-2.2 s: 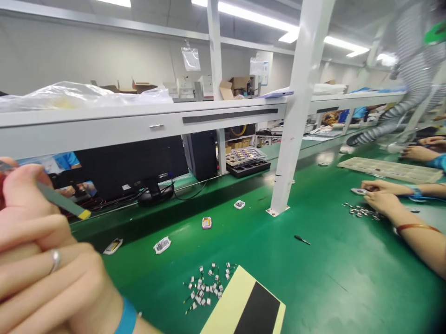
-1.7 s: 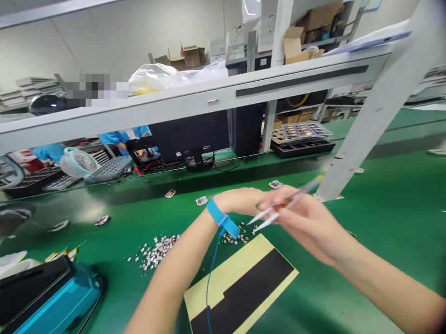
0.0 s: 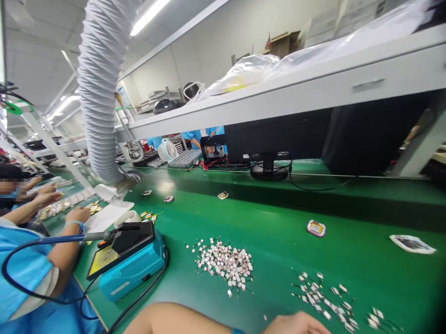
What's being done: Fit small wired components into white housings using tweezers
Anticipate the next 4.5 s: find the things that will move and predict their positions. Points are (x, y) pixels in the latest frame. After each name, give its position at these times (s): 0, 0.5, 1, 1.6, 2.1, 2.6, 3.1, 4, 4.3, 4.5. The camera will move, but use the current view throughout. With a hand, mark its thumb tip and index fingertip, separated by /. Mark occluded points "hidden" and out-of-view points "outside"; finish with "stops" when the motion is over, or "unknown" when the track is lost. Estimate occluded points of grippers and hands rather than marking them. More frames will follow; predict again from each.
metal tweezers with white tips and yellow end: hidden hidden (404, 328) (392, 331) outside outside outside outside outside outside
white housing with circuit board: hidden hidden hidden (312, 320) outside outside outside outside outside outside

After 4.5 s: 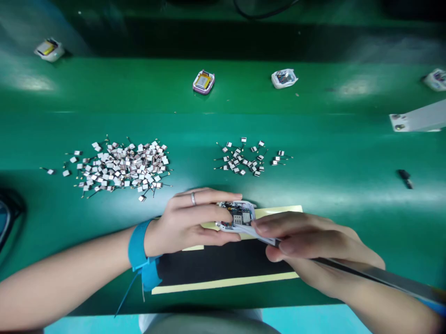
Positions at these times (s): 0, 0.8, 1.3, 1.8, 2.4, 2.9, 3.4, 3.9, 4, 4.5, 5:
metal tweezers with white tips and yellow end: (328, 263) (321, 263) (315, 267) (316, 267) (317, 268) (314, 270) (322, 262) (322, 263) (322, 262) (323, 261) (323, 271)
right hand: (278, 247)/(282, 255) (282, 247)/(276, 256) (285, 253)/(274, 256) unknown

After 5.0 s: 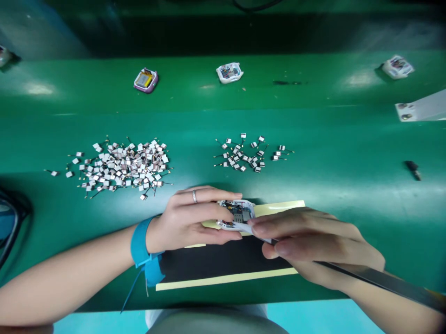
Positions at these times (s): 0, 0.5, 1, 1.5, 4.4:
metal tweezers with white tips and yellow end: (324, 264) (324, 270) (327, 273) (324, 272) (292, 281)
white housing with circuit board: (236, 214) (237, 217) (238, 218) (237, 218) (19, 89)
white housing with circuit board: (229, 72) (229, 72) (229, 72) (229, 72) (179, 75)
left hand: (241, 238)/(231, 224) (241, 243)/(233, 225) (243, 244)/(235, 224) (242, 243)/(237, 220) (189, 73)/(187, 60)
right hand: (286, 251)/(278, 258) (281, 253)/(279, 261) (285, 257)/(283, 265) (282, 256)/(278, 262) (282, 298)/(251, 275)

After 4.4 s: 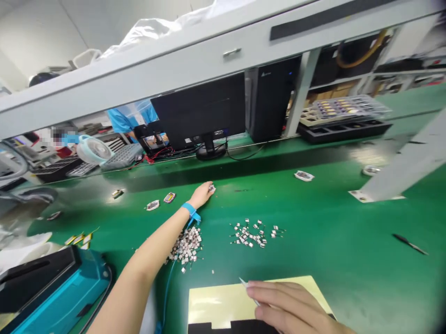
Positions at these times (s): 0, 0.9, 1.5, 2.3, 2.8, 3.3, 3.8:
metal tweezers with white tips and yellow end: (279, 314) (293, 285) (291, 311) (293, 294) (289, 278) (295, 283) (292, 299)
white housing with circuit board: (211, 189) (251, 281) (251, 277) (254, 284) (251, 281) (250, 282) (250, 286)
left hand: (216, 190)/(215, 184) (254, 293)/(254, 260) (247, 286)/(246, 285) (255, 299)/(243, 288) (253, 295)/(243, 290) (255, 303)/(246, 288) (255, 304)/(245, 285)
right hand: (273, 324)/(255, 312) (262, 287)/(262, 278) (268, 304)/(264, 299) (271, 298)/(263, 284) (264, 286)/(262, 277) (269, 290)/(267, 283) (272, 299)/(264, 293)

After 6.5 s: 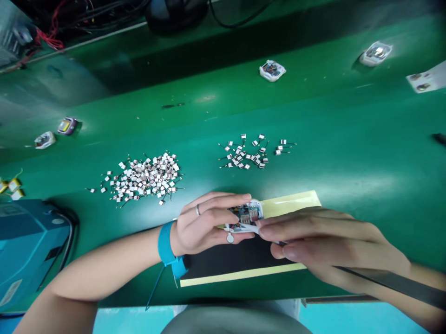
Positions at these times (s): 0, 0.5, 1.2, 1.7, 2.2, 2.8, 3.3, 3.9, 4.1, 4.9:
metal tweezers with white tips and yellow end: (333, 267) (337, 266) (332, 254) hidden (441, 217) outside (397, 266) hidden hidden outside
white housing with circuit board: (244, 215) (245, 214) (244, 210) (242, 197) (171, 88) (154, 97) (138, 105) stops
white housing with circuit board: (272, 71) (272, 71) (272, 71) (272, 71) (272, 71) (272, 71) (276, 56) hidden (261, 255) (286, 197)
yellow backing sheet with black adhesive pads: (249, 251) (249, 251) (249, 251) (249, 251) (249, 251) (249, 251) (249, 251) (249, 251) (259, 275) (249, 255)
left hand: (251, 239)/(238, 224) (255, 238)/(241, 220) (254, 236)/(241, 217) (239, 214)/(233, 207) (179, 108)/(171, 98) (171, 102)/(170, 76) (249, 88)/(249, 79) (281, 186)/(279, 132) (268, 277)/(270, 240) (295, 216)/(287, 182)
right hand: (285, 251)/(282, 260) (285, 250)/(286, 263) (282, 238)/(276, 247) (324, 223)/(369, 234) (360, 191)/(380, 201) unknown

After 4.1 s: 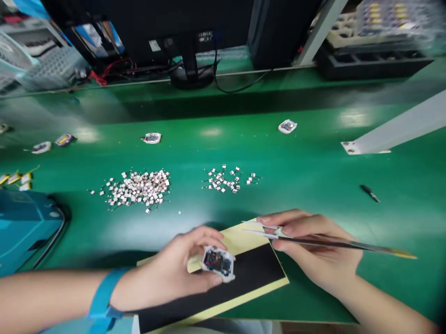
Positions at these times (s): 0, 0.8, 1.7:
metal tweezers with white tips and yellow end: (324, 242) (321, 224) (278, 256)
white housing with circuit board: (218, 263) (238, 212) (243, 216)
yellow backing sheet with black adhesive pads: (216, 286) (208, 261) (208, 261)
left hand: (219, 281)/(226, 249) (245, 230)/(242, 203) (247, 232)/(238, 230)
right hand: (273, 240)/(284, 235) (274, 225)/(284, 219) (264, 254)/(252, 246)

